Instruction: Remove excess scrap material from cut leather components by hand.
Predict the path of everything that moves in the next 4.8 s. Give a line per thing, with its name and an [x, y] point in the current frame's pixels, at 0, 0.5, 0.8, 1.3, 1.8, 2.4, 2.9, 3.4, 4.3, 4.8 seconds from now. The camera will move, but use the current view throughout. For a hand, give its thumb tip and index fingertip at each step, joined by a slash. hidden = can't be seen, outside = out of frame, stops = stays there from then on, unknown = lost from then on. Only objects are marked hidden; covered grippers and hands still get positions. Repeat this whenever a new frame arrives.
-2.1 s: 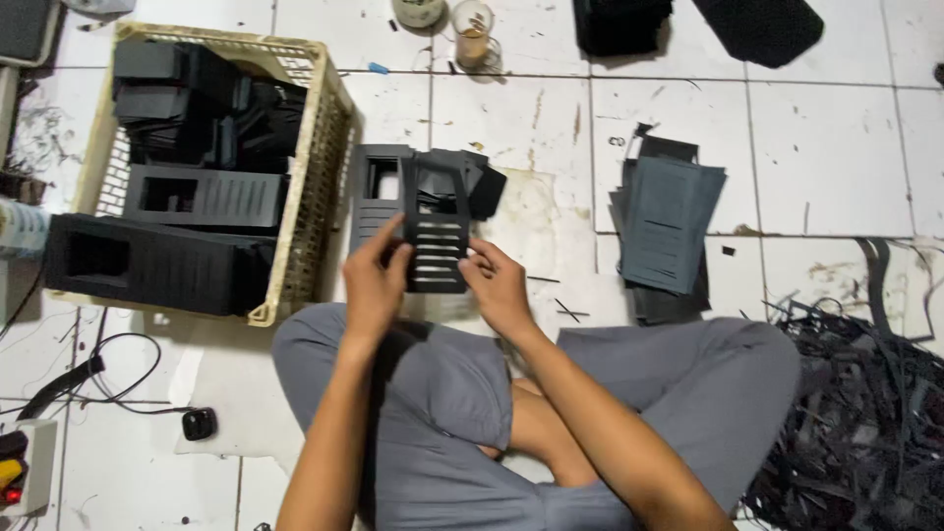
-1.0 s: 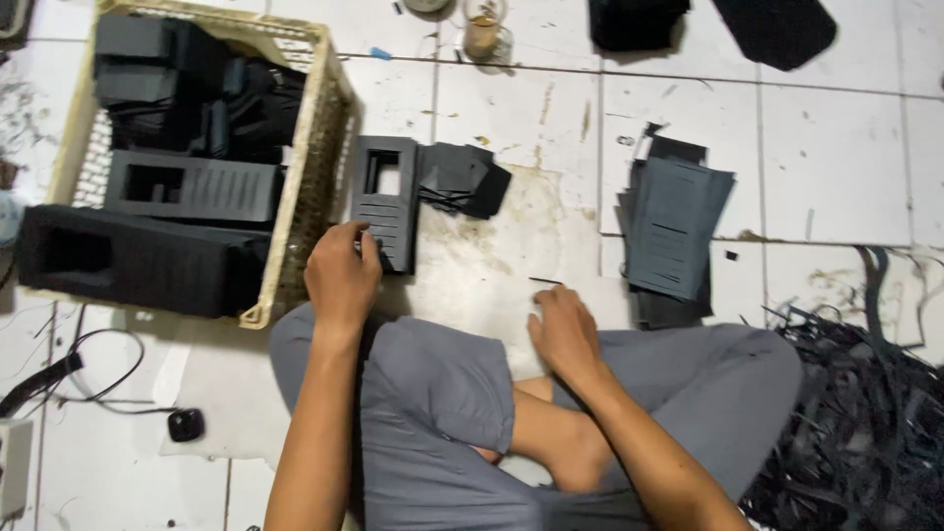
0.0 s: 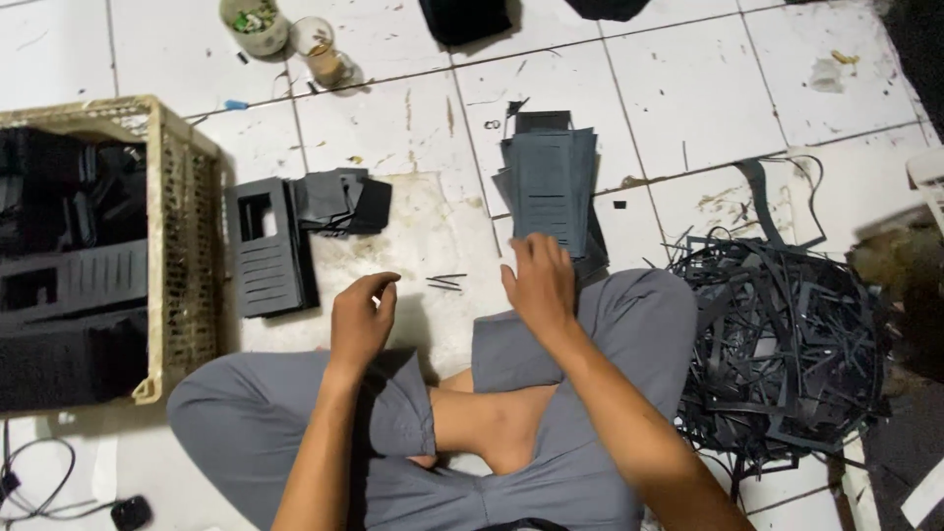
slotted dark leather panel: [543, 195] [554, 192] [515, 207] [415, 270] [435, 268] [527, 237] [551, 238] [503, 252] [483, 259] [492, 263]
leather border scrap strip: hidden hidden hidden hidden [372, 256] [398, 263] [405, 257] [394, 270] [365, 285] [387, 272]
left hand: [389, 286]/[398, 277] [440, 275]/[450, 269] [446, 265]/[473, 272] [412, 269]/[421, 274] [409, 275]/[419, 272] [400, 282]/[418, 301] [411, 287]/[430, 303] [422, 264]/[440, 264] [377, 285]/[389, 284] [396, 265]/[413, 275]
right hand: [505, 269]/[511, 246] [556, 230]/[556, 224] [521, 258]/[519, 251] [450, 286]/[469, 253] [452, 281]/[468, 249] [529, 236]/[523, 247] [565, 238]/[557, 236] [519, 238]/[494, 227] [524, 263]/[504, 243] [549, 243]/[527, 248]

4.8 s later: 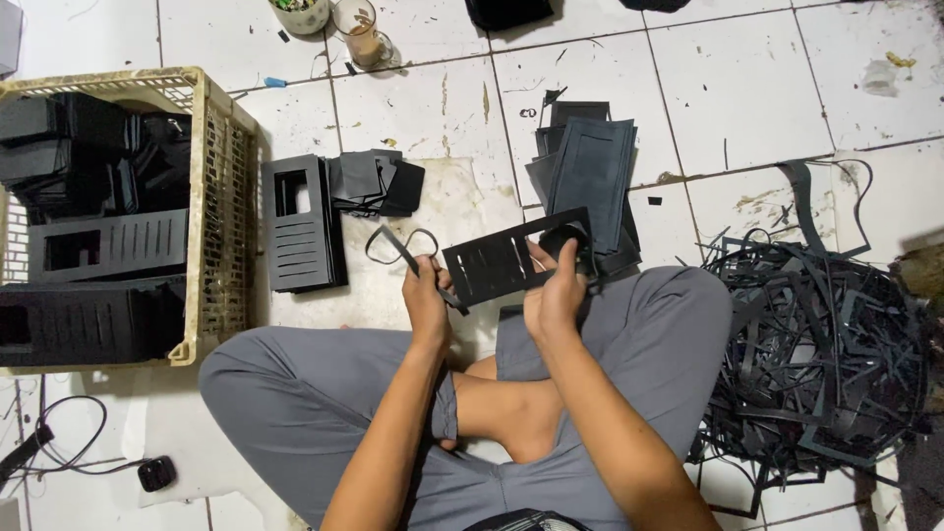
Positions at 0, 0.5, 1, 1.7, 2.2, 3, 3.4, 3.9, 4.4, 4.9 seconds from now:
slotted dark leather panel: [515, 258] [580, 247] [539, 254] [461, 289] [447, 295] [465, 272] [455, 258] [461, 265] [462, 267] [445, 258]
leather border scrap strip: [413, 261] [437, 269] [491, 277] stops
small rectangular leather cutout: [562, 240] [629, 237] [587, 226] [468, 255] [428, 203] [347, 176] stops
left hand: [420, 255]/[436, 266] [443, 259]/[450, 277] [440, 263]/[442, 254] [436, 266]/[437, 249] [412, 268]/[419, 255] [452, 281]/[450, 286] [441, 275]/[444, 283] [453, 283]/[450, 296] [444, 276]/[447, 290] [434, 270]/[439, 280]
right hand: [575, 240]/[552, 245] [642, 238]/[617, 252] [578, 218]/[570, 236] [491, 242]/[471, 259] [428, 213]/[431, 195] [477, 291]/[477, 270] [469, 293]/[468, 282] [463, 286]/[473, 293] stops

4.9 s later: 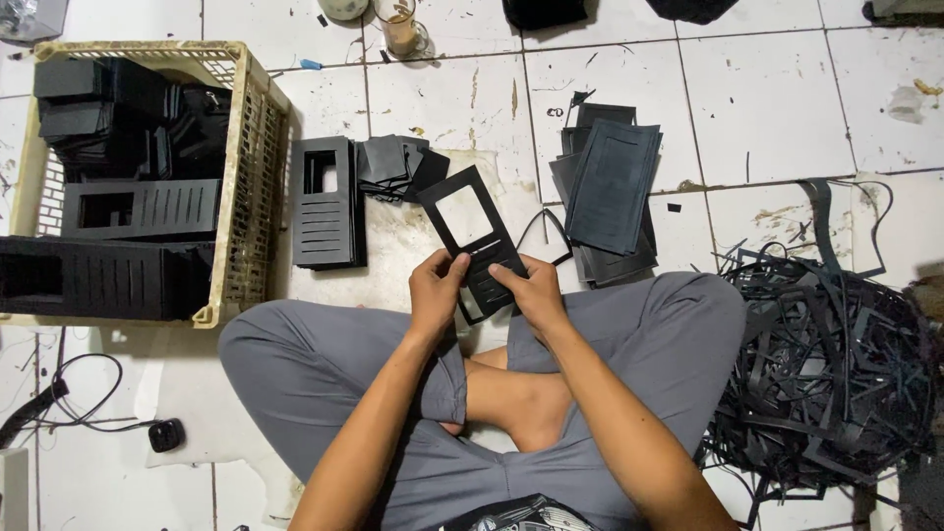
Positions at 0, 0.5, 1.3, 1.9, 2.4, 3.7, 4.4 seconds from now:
left hand: [464, 256]/[466, 267] [479, 266]/[476, 268] [483, 265]/[482, 268] [483, 262]/[484, 263] [466, 257]/[468, 266] [468, 254]/[468, 262] [481, 266]/[478, 274]
right hand: [490, 269]/[496, 278] [484, 276]/[493, 274] [495, 265]/[499, 278] [500, 262]/[501, 263] stops

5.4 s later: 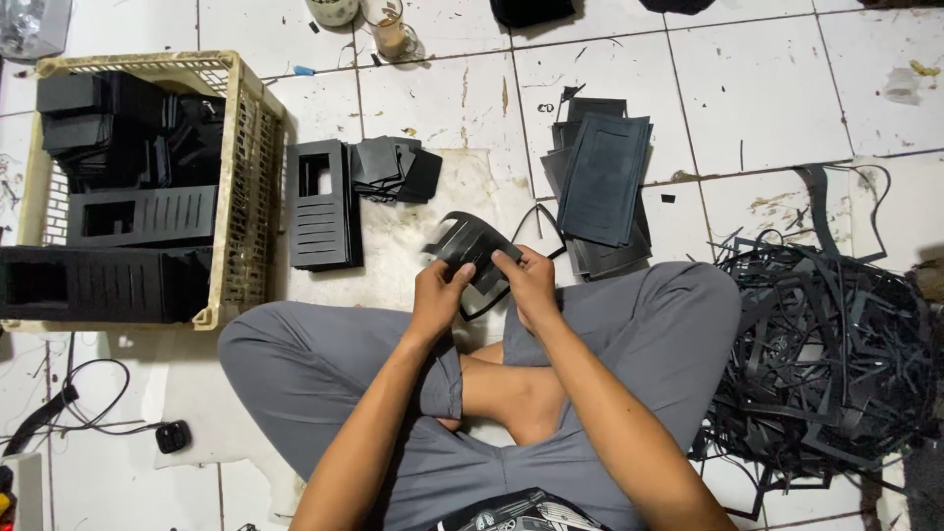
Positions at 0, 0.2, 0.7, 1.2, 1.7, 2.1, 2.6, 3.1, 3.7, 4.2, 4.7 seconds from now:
slotted dark leather panel: [470, 245] [457, 230] [461, 242] [467, 243] [450, 229] [471, 220] [456, 220] [459, 235] [457, 239] [456, 235] [454, 228]
left hand: [472, 266]/[468, 278] [485, 273]/[484, 275] [462, 262]/[458, 256] [461, 258]/[461, 250] [452, 255]/[448, 250] [442, 248]/[449, 243] [450, 244]/[463, 251] [480, 262]/[479, 264] [463, 249]/[461, 249] [479, 263]/[473, 251] [474, 261]/[467, 242]
right hand: [497, 255]/[495, 255] [502, 260]/[500, 258] [487, 264]/[483, 253] [503, 272]/[487, 266] [522, 267]/[505, 237] [497, 251]/[486, 241] [487, 254]/[499, 226] [483, 253]/[485, 247] [488, 282]/[487, 291] [484, 253]/[484, 236] [484, 254]/[484, 243]

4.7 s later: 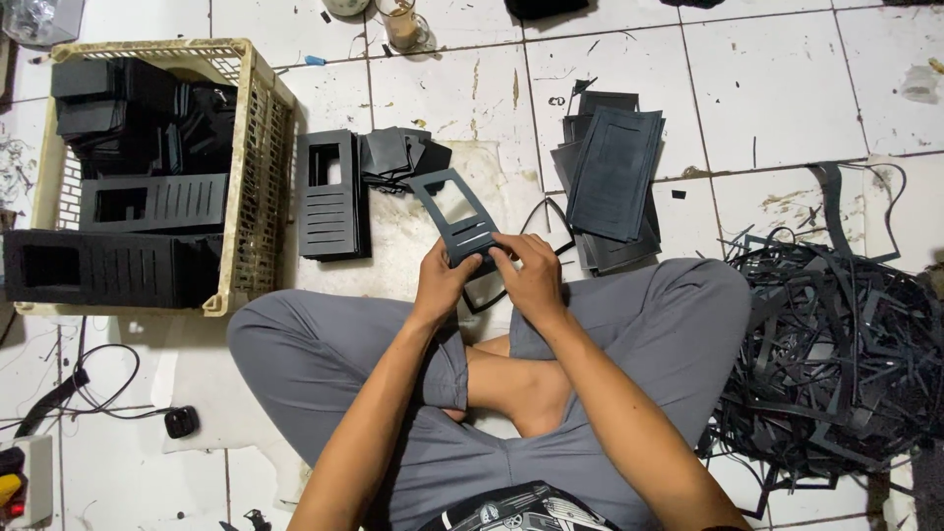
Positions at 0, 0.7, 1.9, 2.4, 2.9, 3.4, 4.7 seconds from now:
slotted dark leather panel: [462, 223] [463, 227] [473, 231] [490, 233] [480, 230] [480, 232] [441, 240]
left hand: [481, 256]/[474, 236] [475, 250]/[467, 243] [490, 264]/[476, 238] [489, 267]/[474, 228] [484, 269]/[473, 234] [478, 274]/[469, 227] [415, 265]/[408, 234]
right hand: [491, 249]/[491, 238] [499, 275]/[496, 276] [501, 257]/[504, 244] [500, 269]/[502, 268] [477, 284]/[480, 285] [516, 263]/[510, 239] [474, 270]/[474, 248]

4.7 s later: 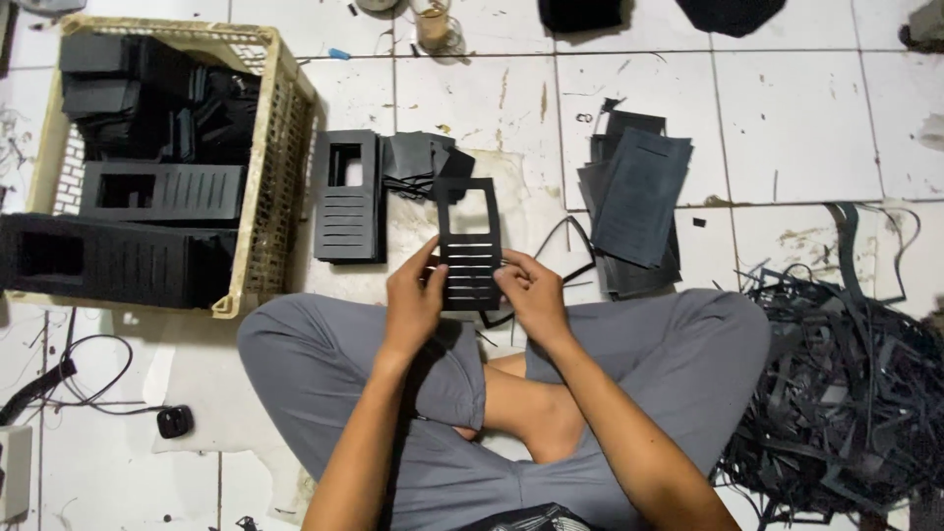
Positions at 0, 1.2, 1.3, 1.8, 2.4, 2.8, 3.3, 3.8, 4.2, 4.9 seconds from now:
slotted dark leather panel: [469, 245] [345, 192] stops
leather border scrap strip: [540, 271] [520, 274] [522, 262] [532, 247] stops
bunch of blue-gray leather sheets: [643, 198] [643, 198] [643, 198] [643, 198] [625, 201] [494, 257] [508, 271] [539, 274] [528, 282] [534, 267]
left hand: [445, 269]/[440, 237] [401, 241]/[409, 228] [447, 250]/[457, 238] [517, 260]/[527, 255] [514, 247]/[524, 252] [461, 228]/[478, 229] [499, 246]/[493, 258] [551, 292]/[546, 261] [515, 256]/[504, 247] [416, 179]/[412, 172]
right hand: [500, 278]/[500, 255] [527, 331]/[523, 323] [517, 324]/[501, 301] [581, 247]/[596, 223] [607, 245]/[611, 231] [477, 331]/[485, 298] [520, 253]/[535, 229] [531, 251]/[539, 257] [520, 260]/[525, 250] [542, 247]/[543, 239]

